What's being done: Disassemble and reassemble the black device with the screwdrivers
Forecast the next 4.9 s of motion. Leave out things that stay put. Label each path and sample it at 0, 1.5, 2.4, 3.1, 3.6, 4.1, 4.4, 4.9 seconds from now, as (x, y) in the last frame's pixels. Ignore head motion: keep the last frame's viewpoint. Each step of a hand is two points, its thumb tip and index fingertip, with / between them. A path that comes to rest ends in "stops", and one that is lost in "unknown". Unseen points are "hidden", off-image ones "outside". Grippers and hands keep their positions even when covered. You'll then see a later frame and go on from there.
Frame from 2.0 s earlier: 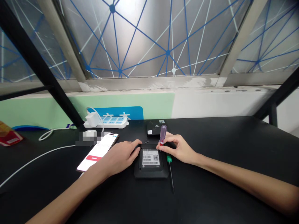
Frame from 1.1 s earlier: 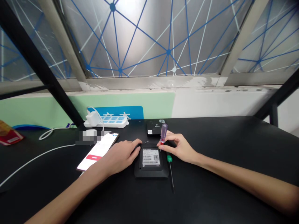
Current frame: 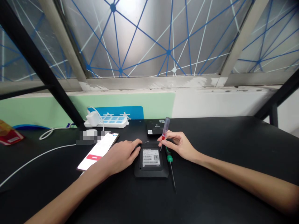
right hand: (163, 142)/(159, 144) (159, 149)/(159, 147) (161, 146)/(161, 146) (161, 147)/(159, 147) (159, 149)/(161, 147) (159, 148)/(159, 148) (158, 149)/(161, 150) (159, 148)/(159, 148)

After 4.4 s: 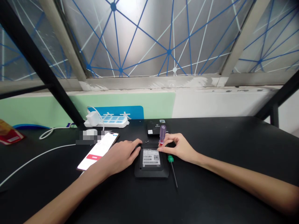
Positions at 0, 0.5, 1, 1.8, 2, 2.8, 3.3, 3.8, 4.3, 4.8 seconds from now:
purple and red screwdriver: (162, 138) (161, 136) (163, 136) (173, 132) (173, 136) (171, 140) (174, 137) (182, 137) (179, 141) (178, 149)
black device cover with white label: (152, 160) (151, 159) (152, 160) (152, 159) (152, 159) (152, 159) (152, 159) (151, 160) (152, 161) (153, 167)
left hand: (141, 148)/(141, 146) (140, 148)/(141, 145) (140, 148)/(141, 146) (140, 148)/(142, 145) (141, 147)/(143, 144) (149, 156)/(155, 143) (148, 152)/(151, 143) (148, 153)/(134, 153) (147, 153)/(136, 153) (147, 155)/(148, 149)
right hand: (159, 149)/(161, 150) (160, 148)/(160, 148) (161, 147)/(158, 147) (164, 136)/(162, 138) (163, 139)/(161, 139) (163, 138)/(163, 141) (168, 131)/(169, 137) (187, 119)/(184, 135) (173, 125)/(172, 126) (169, 135)/(170, 139)

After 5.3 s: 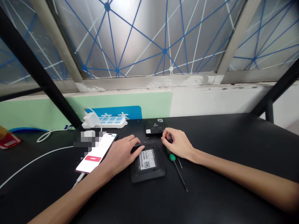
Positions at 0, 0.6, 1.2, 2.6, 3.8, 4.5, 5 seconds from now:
green and black screwdriver: (173, 159) (175, 161) (170, 150) (169, 130) (160, 127) stops
left hand: (142, 146)/(140, 145) (142, 145)/(141, 146) (143, 146)/(144, 144) (146, 150)/(146, 145) (146, 149)/(148, 144) (147, 150)/(148, 147) (149, 151)/(150, 144)
right hand: (165, 139)/(166, 140) (165, 144)/(164, 144) (166, 130)/(163, 132) (175, 120)/(177, 123) (159, 128)/(157, 125) (159, 130)/(157, 127) (161, 130)/(159, 126)

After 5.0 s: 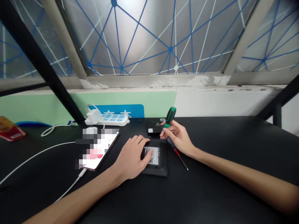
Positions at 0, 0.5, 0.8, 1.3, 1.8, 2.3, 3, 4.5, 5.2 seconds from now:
green and black screwdriver: (166, 127) (168, 125) (167, 126) (167, 127) (172, 126) (179, 129) (182, 142) (190, 159) (204, 180)
left hand: (151, 150)/(152, 143) (151, 152)/(155, 142) (151, 152)/(155, 141) (151, 152)/(154, 144) (151, 152)/(152, 145) (150, 151)/(152, 145) (150, 151)/(151, 145) (149, 145)/(149, 139) (141, 142)/(144, 144)
right hand: (164, 129)/(162, 125) (165, 127)/(163, 125) (164, 129)/(161, 128) (163, 130)/(162, 129) (169, 128)/(166, 125) (175, 121)/(172, 128) (174, 138)/(171, 134) (172, 141)/(170, 142) (168, 182)/(157, 145)

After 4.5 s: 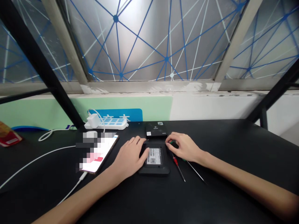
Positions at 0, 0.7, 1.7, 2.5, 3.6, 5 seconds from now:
black device cover with white label: (154, 158) (155, 159) (155, 158) (155, 157) (151, 130) (152, 131)
green circuit board: hidden hidden (151, 173) (151, 173) (151, 173) (152, 160)
left hand: (148, 148)/(148, 142) (141, 145)/(143, 147) (140, 148)/(143, 147) (140, 148)/(141, 148) (139, 151)/(136, 159) (138, 149)/(134, 157)
right hand: (169, 144)/(168, 145) (165, 182)/(155, 147) (165, 176)/(156, 150) (165, 175)/(150, 147) (155, 141)/(151, 125) (163, 154)/(162, 153)

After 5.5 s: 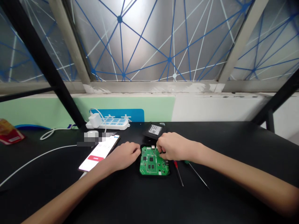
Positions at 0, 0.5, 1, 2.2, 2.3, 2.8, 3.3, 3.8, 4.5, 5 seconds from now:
green circuit board: (154, 161) (154, 162) (155, 161) (156, 158) (156, 158) (167, 145) (170, 139) (171, 137) (172, 137) (170, 141)
right hand: (164, 155)/(163, 153) (165, 153)/(166, 153) (166, 154)/(165, 154) (165, 156)/(164, 155) (165, 155)/(164, 154) (168, 145)/(169, 146) (171, 140)/(171, 141) (171, 138)/(171, 140) (172, 139)/(172, 140) (171, 142)/(171, 143)

